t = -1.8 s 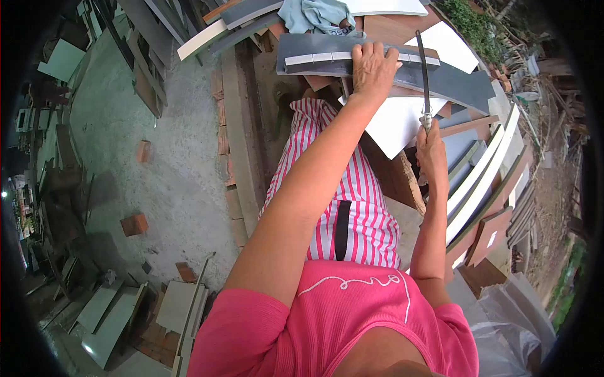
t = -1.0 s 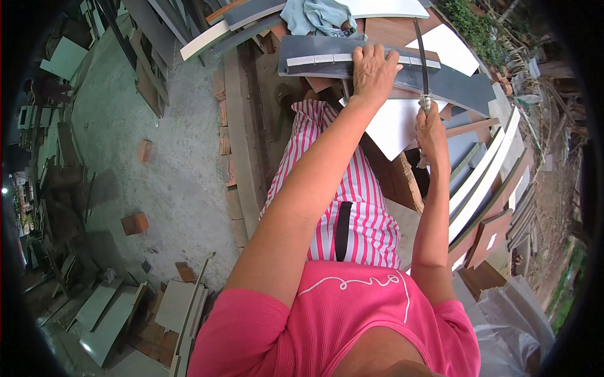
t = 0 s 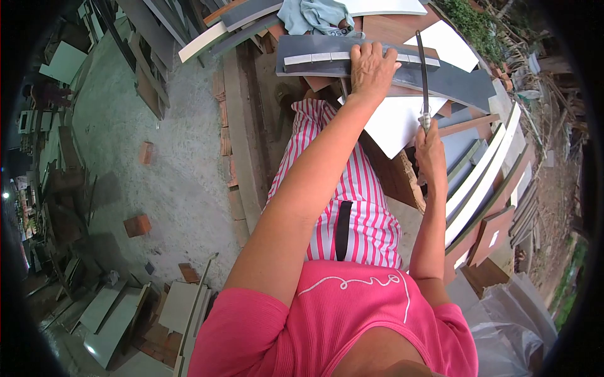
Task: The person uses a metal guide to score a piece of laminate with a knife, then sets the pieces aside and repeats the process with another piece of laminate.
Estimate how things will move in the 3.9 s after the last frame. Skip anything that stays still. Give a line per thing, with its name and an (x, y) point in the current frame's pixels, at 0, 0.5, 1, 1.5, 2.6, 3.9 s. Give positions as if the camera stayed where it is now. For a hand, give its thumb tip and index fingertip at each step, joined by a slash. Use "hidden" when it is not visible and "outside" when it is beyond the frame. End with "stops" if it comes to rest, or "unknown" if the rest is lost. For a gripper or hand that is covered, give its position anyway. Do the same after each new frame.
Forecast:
hacksaw blade knife with wrapped handle: (426, 96) (425, 103) (424, 87) (423, 75) (426, 97) (425, 94)
right hand: (422, 127)/(426, 125) (420, 135)/(425, 130) (421, 119)/(424, 115) (421, 108)/(423, 103) (423, 132)/(426, 129) (421, 127)/(424, 123)

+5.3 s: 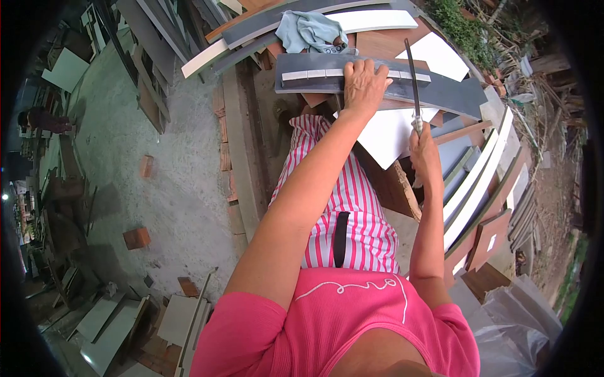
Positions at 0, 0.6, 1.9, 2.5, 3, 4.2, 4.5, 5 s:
hacksaw blade knife with wrapped handle: (416, 102) (417, 113) (417, 116) (417, 117) (417, 116) (415, 96) (417, 119) (416, 119)
right hand: (415, 133)/(418, 128) (415, 145)/(418, 139) (413, 149)/(416, 144) (413, 151)/(416, 146) (413, 149)/(417, 145) (413, 130)/(416, 127) (413, 150)/(418, 145) (412, 151)/(416, 146)

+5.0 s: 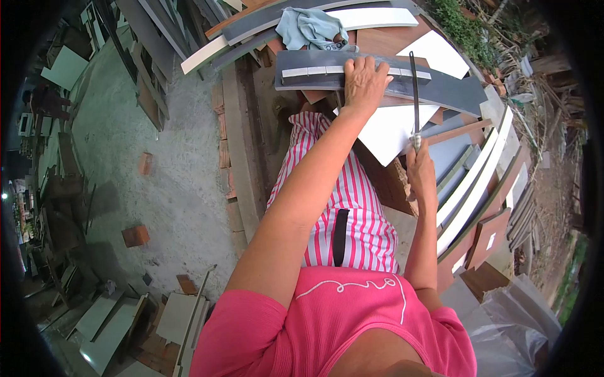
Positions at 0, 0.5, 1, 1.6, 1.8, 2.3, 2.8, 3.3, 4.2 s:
hacksaw blade knife with wrapped handle: (416, 116) (415, 99) (415, 94) (417, 103) (416, 94) (417, 104) (417, 125) (416, 105) (416, 129)
right hand: (412, 148)/(416, 143) (412, 132)/(415, 127) (414, 129)/(417, 125) (414, 136)/(418, 131) (413, 127)/(416, 123) (414, 136)/(417, 134) (413, 157)/(417, 151) (412, 135)/(416, 131) (411, 159)/(415, 153)

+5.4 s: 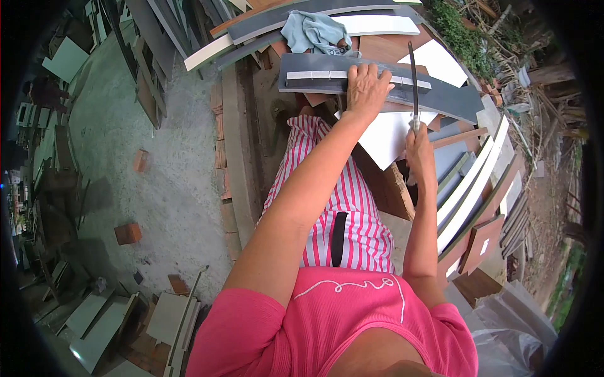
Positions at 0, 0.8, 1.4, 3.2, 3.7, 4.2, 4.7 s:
hacksaw blade knife with wrapped handle: (415, 102) (416, 103) (415, 93) (416, 134) (417, 130) (417, 125) (419, 121)
right hand: (411, 133)/(415, 130) (412, 134)/(415, 132) (412, 125)/(414, 122) (409, 163)/(414, 157) unknown

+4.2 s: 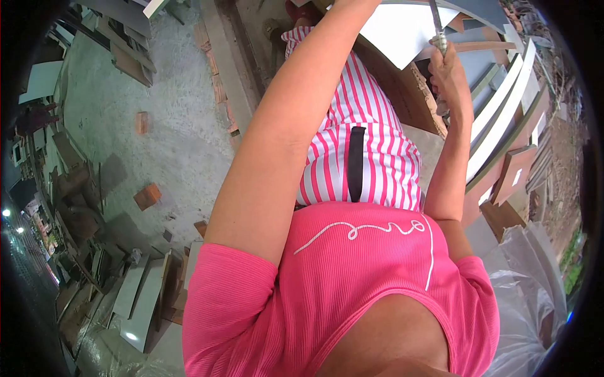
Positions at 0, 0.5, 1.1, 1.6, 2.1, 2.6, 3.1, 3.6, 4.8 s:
hacksaw blade knife with wrapped handle: (437, 19) (438, 13) (442, 21) (442, 20) hidden outside outside outside (431, 6)
right hand: (432, 50)/(434, 50) (440, 49)/(445, 47) (445, 72)/(451, 51) (444, 81)/(457, 50) (473, 33)/(491, 2) (442, 49)/(447, 20) (434, 23)/outside (431, 16)/outside (430, 60)/(441, 29)

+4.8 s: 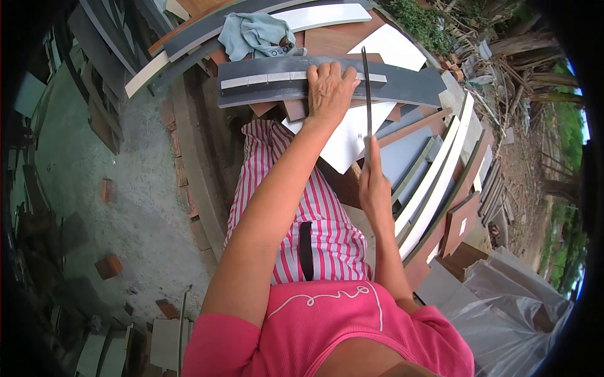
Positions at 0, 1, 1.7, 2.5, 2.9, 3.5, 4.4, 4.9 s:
hacksaw blade knife with wrapped handle: (369, 113) (368, 92) (369, 125) (366, 74) (369, 103) (363, 117) (364, 115) (363, 102)
left hand: (356, 82)/(350, 75) (356, 81)/(349, 75) (356, 84)/(350, 76) (355, 81)/(349, 74) (357, 82)/(351, 75) (349, 72)/(344, 65) (352, 80)/(346, 73) (353, 81)/(345, 75)
right hand: (366, 164)/(376, 134) (365, 145)/(374, 116) (365, 174)/(374, 146) (367, 130)/(373, 101) (367, 156)/(375, 127) (358, 171)/(366, 143) (361, 165)/(370, 135) (362, 156)/(369, 126)

